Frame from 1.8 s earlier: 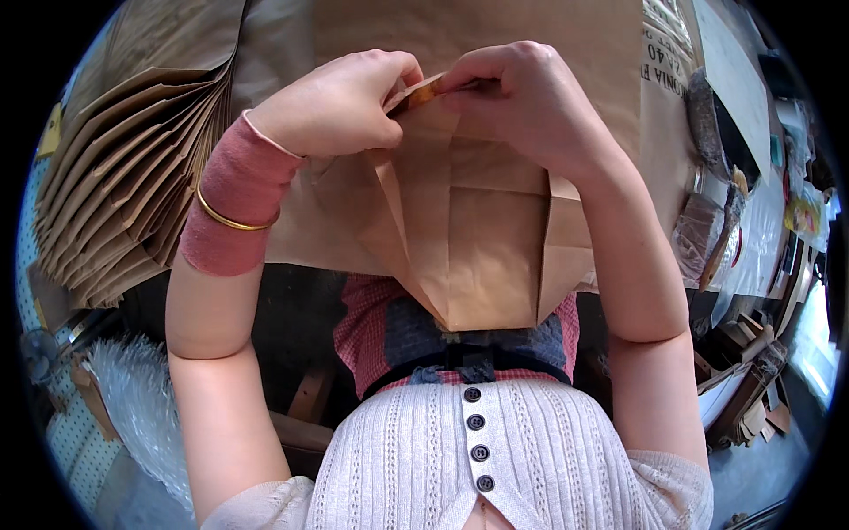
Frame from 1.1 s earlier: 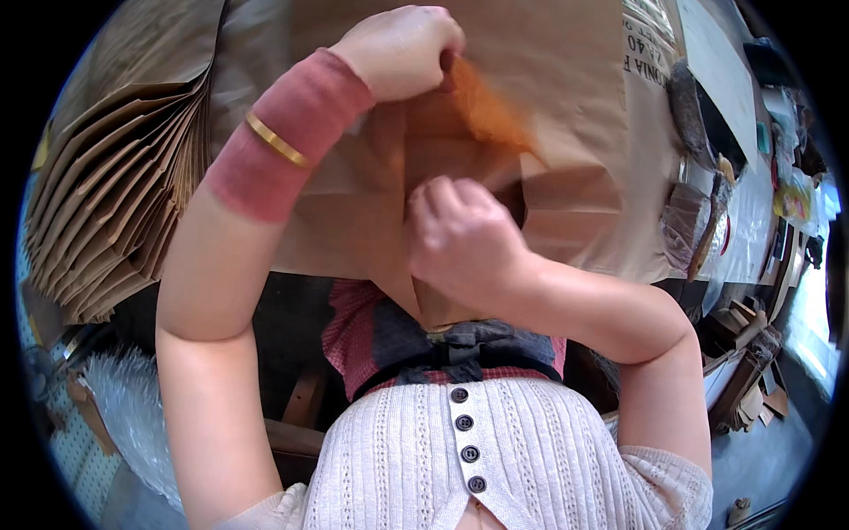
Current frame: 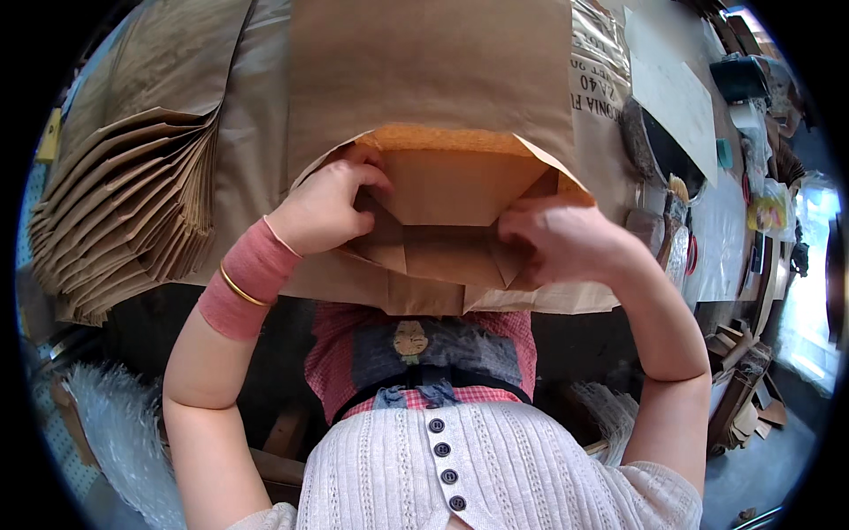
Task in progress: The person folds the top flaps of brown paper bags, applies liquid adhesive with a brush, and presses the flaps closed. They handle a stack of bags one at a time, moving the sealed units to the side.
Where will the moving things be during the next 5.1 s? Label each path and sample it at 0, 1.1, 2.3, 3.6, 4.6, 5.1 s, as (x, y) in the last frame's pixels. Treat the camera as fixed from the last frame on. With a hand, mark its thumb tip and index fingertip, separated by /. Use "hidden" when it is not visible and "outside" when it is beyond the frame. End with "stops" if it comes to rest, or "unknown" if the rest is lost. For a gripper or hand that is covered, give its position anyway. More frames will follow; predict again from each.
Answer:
brown paper bag: (435, 126) (446, 84) (431, 129) (427, 137) (437, 139) (427, 138)
wooden-handled glue brush: (674, 225) (699, 173) (441, 191) (561, 198) (536, 105) (504, 115)
left hand: (359, 220)/(384, 181) (338, 258)/(348, 199) (405, 254)/(397, 132) (374, 190)/(368, 187) (385, 176)/(391, 180) (387, 177)/(368, 128)
right hand: (530, 271)/(516, 233) (693, 164)/(689, 169) (415, 186)/(414, 193) (556, 183)/(553, 177) (577, 134)/(553, 114) (546, 130)/(515, 112)

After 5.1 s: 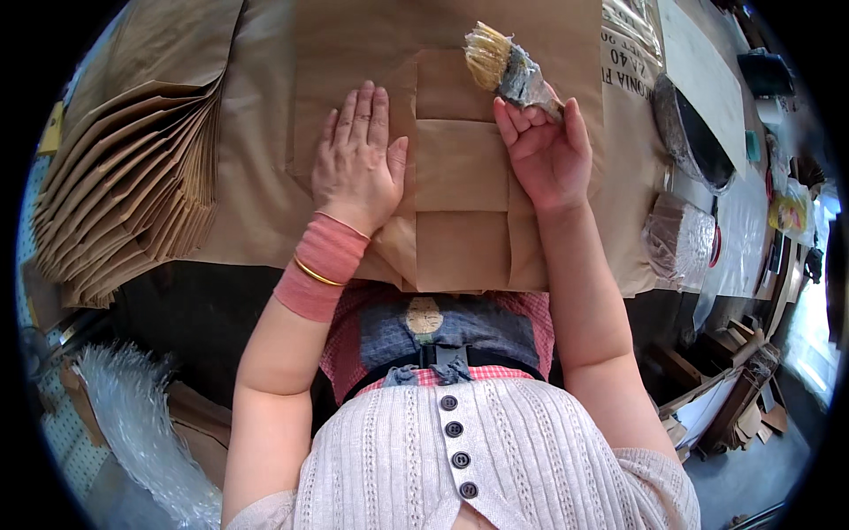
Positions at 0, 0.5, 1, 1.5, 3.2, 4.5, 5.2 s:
brown paper bag: (444, 106) (457, 89) (467, 93) (450, 96) (455, 70) stops
wooden-handled glue brush: (528, 83) (495, 154) (516, 300) (459, 209) (528, 66) (599, 92) (701, 224)
left hand: (401, 147)/(380, 95) (408, 171)/(404, 100) (403, 152)/(410, 93) (399, 123)/(413, 94) (395, 158)/(394, 117) (391, 152)/(385, 124) (356, 108)/(365, 94)
right hand: (573, 103)/(541, 80) (532, 147)/(505, 133) (510, 308)/(506, 290) (445, 193)/(445, 202) (504, 59)/(503, 56) (584, 95)/(586, 73) (547, 136)/(541, 113)

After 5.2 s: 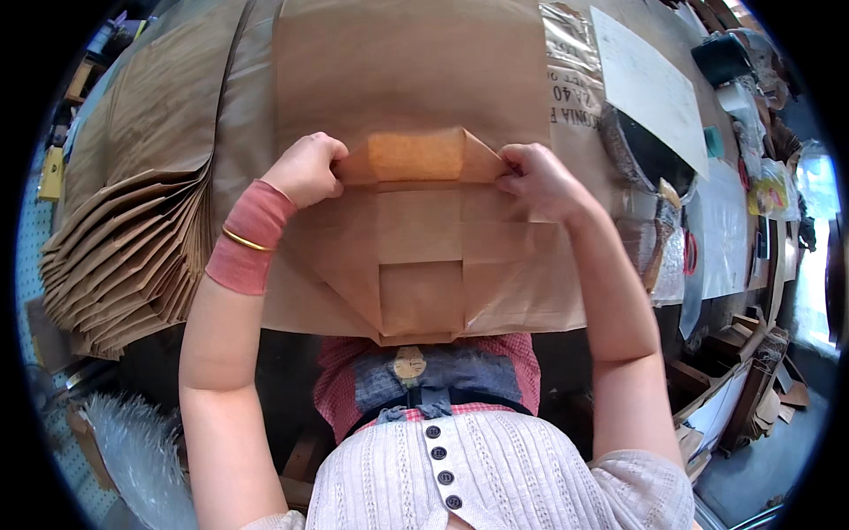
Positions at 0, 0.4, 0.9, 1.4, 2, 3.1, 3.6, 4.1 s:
brown paper bag: (414, 132) (416, 158) (416, 166) (416, 150) (417, 150) (159, 79) (164, 103) (164, 103)
brown paper bag: hidden hidden hidden (417, 303) (417, 303) (417, 303) (417, 303) (409, 157)
left hand: (331, 183)/(337, 168) (332, 263)/(358, 220) (349, 304)/(358, 277) (351, 224)/(341, 226) (372, 194)/(343, 195) (105, 141)/(117, 112) (93, 210)/(101, 178) (317, 197)/(317, 188)
right hand: (504, 184)/(496, 163) (509, 260)/(473, 227) (495, 301)/(487, 267) (490, 232)/(499, 227) (477, 195)/(499, 203) (468, 269)/(456, 247) (503, 248)/(501, 214) (507, 209)/(505, 188)

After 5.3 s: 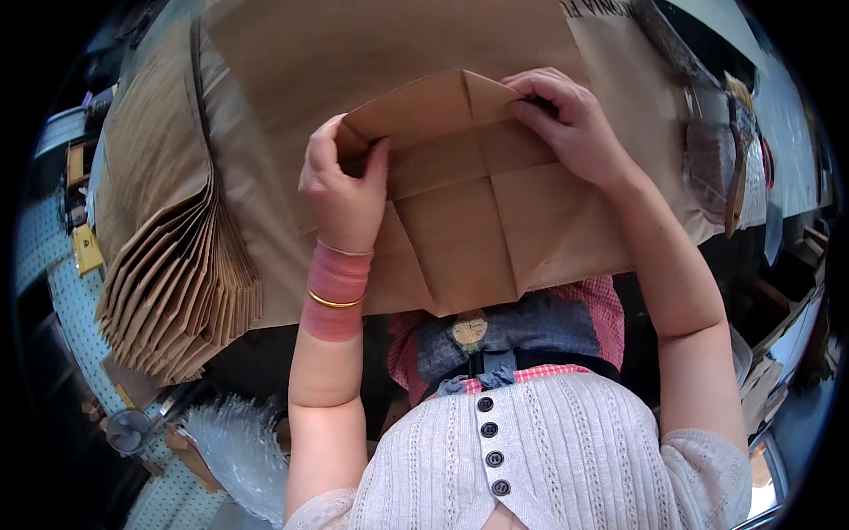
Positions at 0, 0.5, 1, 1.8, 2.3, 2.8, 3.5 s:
brown paper bag: (424, 113) (423, 115) (411, 133) (400, 138) (397, 141) (400, 140) (444, 63)
left hand: (389, 143)/(346, 115) (344, 164)/(361, 139) (360, 152)/(365, 143) (360, 156)/(364, 152) (363, 160)/(366, 155) (367, 161)/(369, 156) (308, 224)/(298, 164)
right hand: (515, 105)/(511, 89) (369, 160)/(378, 155) (380, 175)/(387, 169) (433, 162)/(405, 137) (425, 155)/(403, 136) (428, 154)/(405, 131) (523, 242)/(556, 250)

